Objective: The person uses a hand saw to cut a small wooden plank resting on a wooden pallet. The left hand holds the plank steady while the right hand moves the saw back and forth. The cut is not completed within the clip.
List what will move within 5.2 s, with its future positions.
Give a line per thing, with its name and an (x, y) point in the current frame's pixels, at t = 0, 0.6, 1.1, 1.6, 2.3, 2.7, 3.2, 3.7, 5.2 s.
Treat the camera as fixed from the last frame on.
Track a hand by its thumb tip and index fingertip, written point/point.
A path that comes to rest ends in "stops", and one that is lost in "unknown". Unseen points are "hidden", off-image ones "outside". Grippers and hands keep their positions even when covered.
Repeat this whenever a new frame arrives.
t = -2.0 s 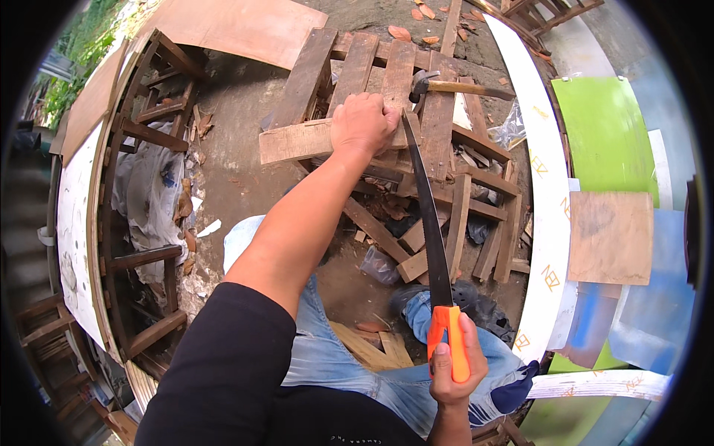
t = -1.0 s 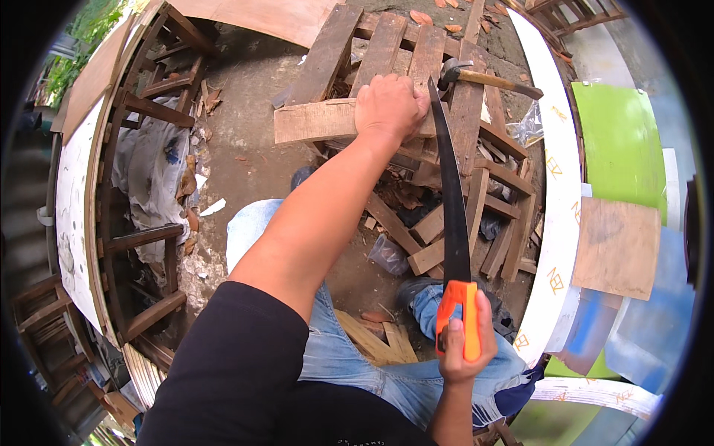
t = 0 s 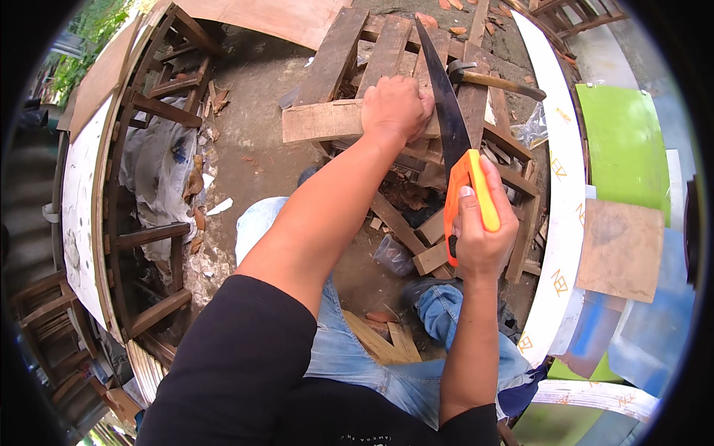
hand saw with orange handle: (454, 134) (453, 148) (500, 180) (495, 223) (467, 217) (464, 227) (461, 236) (465, 187) (455, 210)
left hand: (423, 93)/(408, 97) (419, 83)/(405, 87) (417, 88)/(404, 89) (417, 131)/(407, 104) (418, 138)/(406, 114) (421, 138)/(410, 115) (418, 134)/(408, 111) (421, 128)/(407, 105) (413, 145)/(407, 99)
right hand: (462, 203)/(476, 172) (456, 225)/(475, 194) (499, 280)/(517, 247) (486, 317)/(506, 287) (466, 311)/(491, 281) (460, 321)/(484, 292) (449, 326)/(478, 300) (463, 284)/(485, 252) (453, 301)/(475, 274)

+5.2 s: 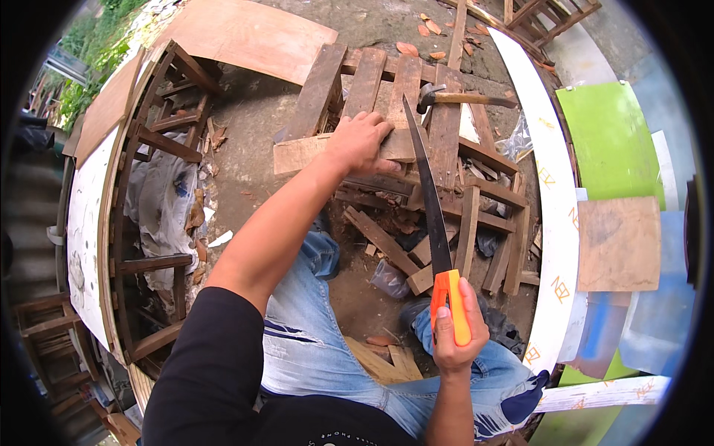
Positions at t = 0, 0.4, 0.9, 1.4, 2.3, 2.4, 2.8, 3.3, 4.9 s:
hand saw with orange handle: (435, 223) (437, 226) (429, 182) (437, 230) (428, 175) (434, 222) (424, 147) (425, 161) (439, 248)
left hand: (395, 169)/(387, 126) (398, 169)/(382, 128) (402, 173)/(381, 134) (401, 171)/(381, 136) (402, 170)/(381, 133) (402, 171)/(380, 135) stops
right hand: (441, 310)/(461, 282) (444, 312)/(462, 284) (440, 257)/(456, 227) (448, 316)/(465, 286) (441, 252)/(457, 222) (442, 312)/(460, 284) (438, 214)/(449, 185) (437, 232)/(451, 204) (443, 331)/(462, 301)

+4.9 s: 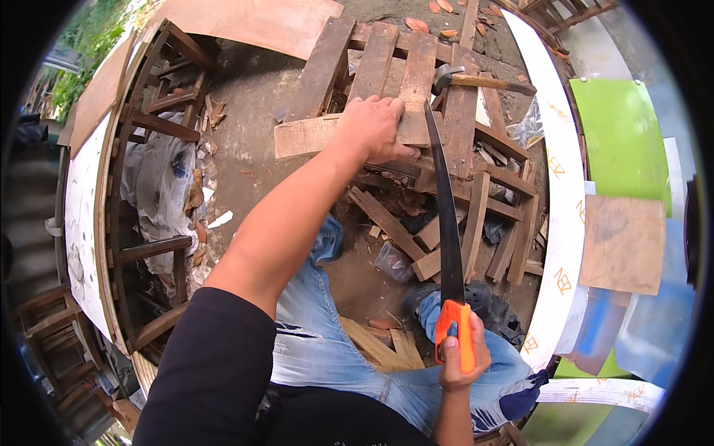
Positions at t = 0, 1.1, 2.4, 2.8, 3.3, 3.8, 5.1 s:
hand saw with orange handle: (450, 240) (448, 234) (456, 243) (443, 178) (440, 137) (444, 161) (440, 151)
right hand: (449, 327)/(470, 297) (445, 321)/(467, 293) (460, 333)/(479, 304) (450, 268)/(469, 238) (451, 207)/(465, 175) (458, 246)/(473, 214) (452, 234)/(469, 204)

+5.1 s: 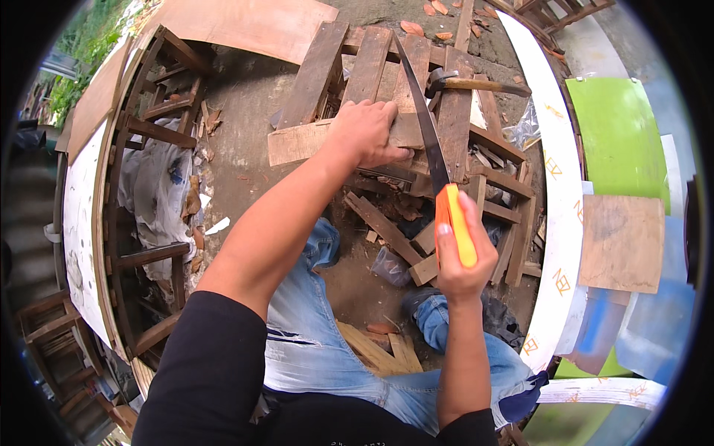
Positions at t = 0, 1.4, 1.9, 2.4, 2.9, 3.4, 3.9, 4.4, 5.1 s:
hand saw with orange handle: (435, 156) (438, 167) (438, 150) (447, 201) (455, 240) (454, 251) (438, 181) (437, 164) (436, 148)
right hand: (448, 240)/(464, 210) (449, 251)/(465, 220) (453, 225)/(465, 193) (455, 286)/(472, 253) (461, 322)/(481, 290) (455, 335)/(475, 306) (439, 265)/(458, 233) (448, 241)/(463, 209) (451, 222)/(465, 188)

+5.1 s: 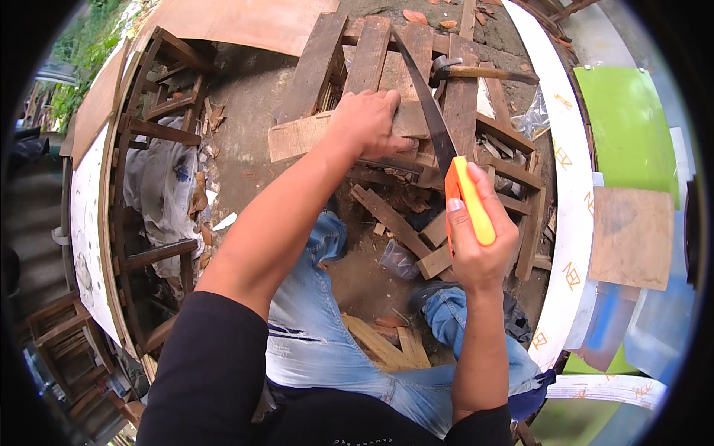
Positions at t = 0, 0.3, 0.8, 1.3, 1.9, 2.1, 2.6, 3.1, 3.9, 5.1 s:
hand saw with orange handle: (441, 139) (464, 236) (459, 201) (446, 149) (442, 139) (441, 153) (510, 243) (513, 223) (507, 228) (473, 234)
small light wooden plank: (330, 130) (332, 132) (333, 129) (334, 129) (334, 129) (337, 133) (339, 133) (351, 153) (338, 131) (354, 122)
left hand: (411, 144)/(386, 108) (413, 145)/(390, 111) (413, 140)/(386, 106) (412, 141)/(387, 106) (413, 146)/(389, 111) (413, 150)/(390, 112) (409, 146)/(394, 107) (407, 154)/(413, 126) (404, 134)/(395, 90) (405, 149)/(410, 101)
right hand: (458, 217)/(472, 181) (470, 328)/(491, 293) (471, 286)/(491, 252) (461, 222)/(476, 185) (463, 205)/(475, 168) (451, 230)/(467, 194) (502, 354)/(528, 322) (510, 331)/(532, 302) (505, 332)/(523, 301) (475, 338)/(493, 308)

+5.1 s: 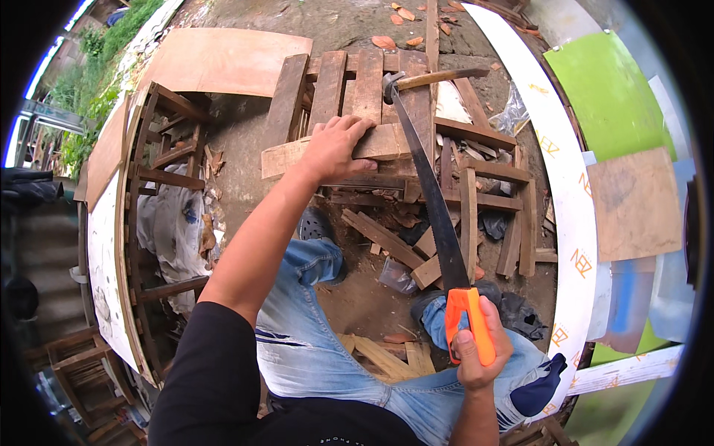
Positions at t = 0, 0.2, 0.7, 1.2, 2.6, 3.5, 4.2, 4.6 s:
hand saw with orange handle: (443, 232) (439, 231) (435, 235) (427, 235) (463, 233) (431, 228) (416, 209) (428, 256)
left hand: (372, 167)/(370, 122) (372, 165)/(372, 123) (378, 128)/(367, 128) (379, 128)/(372, 129) (388, 153)/(375, 125) (385, 158)/(371, 135) stops
right hand: (460, 334)/(478, 302) (454, 330)/(471, 300) (449, 331)/(469, 300) (440, 334)/(464, 298) (460, 345)/(488, 313) (444, 324)/(465, 291) (428, 300)/(450, 265) (437, 354)/(458, 324)

